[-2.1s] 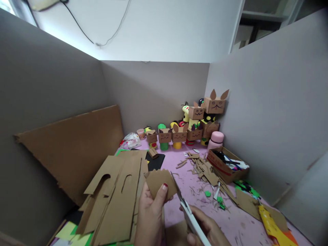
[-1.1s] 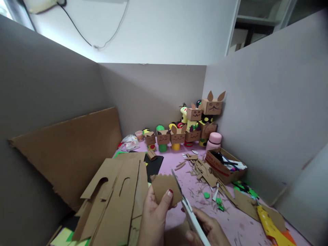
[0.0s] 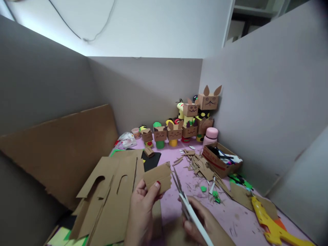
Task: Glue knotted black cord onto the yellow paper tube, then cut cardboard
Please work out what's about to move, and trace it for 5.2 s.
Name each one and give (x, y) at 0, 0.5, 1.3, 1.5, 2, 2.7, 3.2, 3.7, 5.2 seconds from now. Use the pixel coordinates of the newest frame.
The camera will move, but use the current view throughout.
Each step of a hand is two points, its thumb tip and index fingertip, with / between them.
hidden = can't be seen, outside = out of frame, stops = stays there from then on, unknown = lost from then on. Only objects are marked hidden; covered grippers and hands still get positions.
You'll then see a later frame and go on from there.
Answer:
white-handled scissors: (187, 204) (182, 207) (182, 206) (181, 205) (181, 204) (186, 199) (191, 197) (191, 189) (184, 202)
small cardboard square: (158, 178) (159, 181) (160, 180) (160, 181) (161, 182) (165, 184) (165, 179) (175, 186) (154, 184)
left hand: (161, 181)/(158, 175) (163, 183)/(159, 174) (164, 183)/(160, 173) (165, 183)/(160, 174) (166, 186)/(163, 177) (170, 185)/(167, 177) (164, 181)/(162, 181) (178, 191)/(174, 183) (156, 183)/(155, 178)
right hand: (187, 224)/(178, 199) (182, 233)/(173, 207) (181, 232)/(174, 205) (179, 233)/(173, 208) (178, 232)/(174, 205) (181, 217)/(179, 202) (185, 201)/(187, 189) (188, 200)/(184, 190) (190, 229)/(178, 202)

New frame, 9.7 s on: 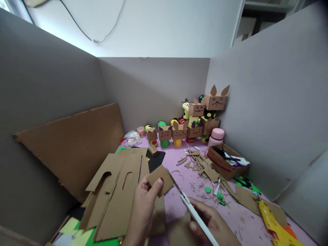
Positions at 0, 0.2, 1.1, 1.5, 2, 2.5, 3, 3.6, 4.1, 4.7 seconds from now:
white-handled scissors: (187, 202) (187, 201) (186, 201) (186, 201) (205, 188) (204, 192) (183, 202) stops
small cardboard square: (160, 181) (161, 181) (162, 181) (163, 181) (185, 203) (186, 194) (155, 181) (157, 182) stops
left hand: (163, 178)/(161, 174) (164, 179)/(162, 174) (165, 179)/(163, 174) (166, 179)/(164, 176) (189, 208)/(186, 204) (190, 193)/(187, 191) (160, 179)/(160, 172) (162, 179)/(161, 172) (162, 179)/(161, 175) (163, 179)/(162, 175)
right hand: (191, 227)/(182, 199) (190, 226)/(181, 200) (190, 225)/(181, 198) (189, 221)/(182, 199) (194, 204)/(198, 189) (194, 204)/(196, 188) (189, 228)/(180, 203) stops

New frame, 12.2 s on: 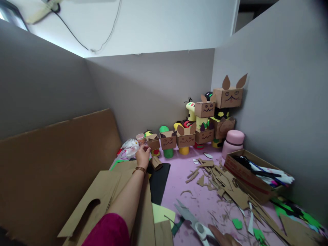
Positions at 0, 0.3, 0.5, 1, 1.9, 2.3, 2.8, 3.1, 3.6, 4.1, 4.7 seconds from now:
white-handled scissors: hidden hidden hidden (203, 231) (222, 234) (222, 241) (224, 230) stops
small cardboard square: (151, 145) (152, 145) (152, 145) (153, 160) outside outside outside outside outside stops
left hand: (150, 147)/(148, 145) (150, 147)/(148, 145) (150, 147)/(148, 145) (149, 162)/(151, 163) outside outside unknown

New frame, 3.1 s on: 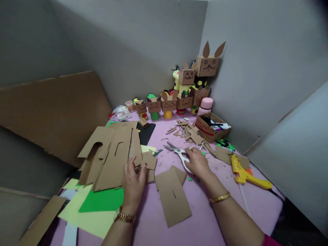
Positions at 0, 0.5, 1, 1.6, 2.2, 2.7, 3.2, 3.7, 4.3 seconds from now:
larger cardboard rectangle with slit: (174, 197) (170, 204) (138, 181) (131, 187) stops
small cardboard rectangle: (180, 176) (180, 176) (180, 176) (179, 186) (166, 165) (145, 129) (134, 106) (138, 111) (170, 154)
left hand: (147, 166)/(139, 156) (163, 177)/(160, 180) (125, 161)/(126, 162) (175, 184)/(175, 177) (156, 172)/(166, 169) (141, 135)/(143, 136) (130, 110)/(130, 109) (134, 115)/(135, 117) (166, 159)/(165, 157)
right hand: (187, 160)/(186, 153) (187, 160)/(185, 152) (187, 161)/(184, 152) (187, 161)/(184, 152) (176, 156)/(175, 162) (175, 154)/(173, 159) (173, 158)/(171, 163) (175, 155)/(173, 158) (180, 151)/(178, 160)

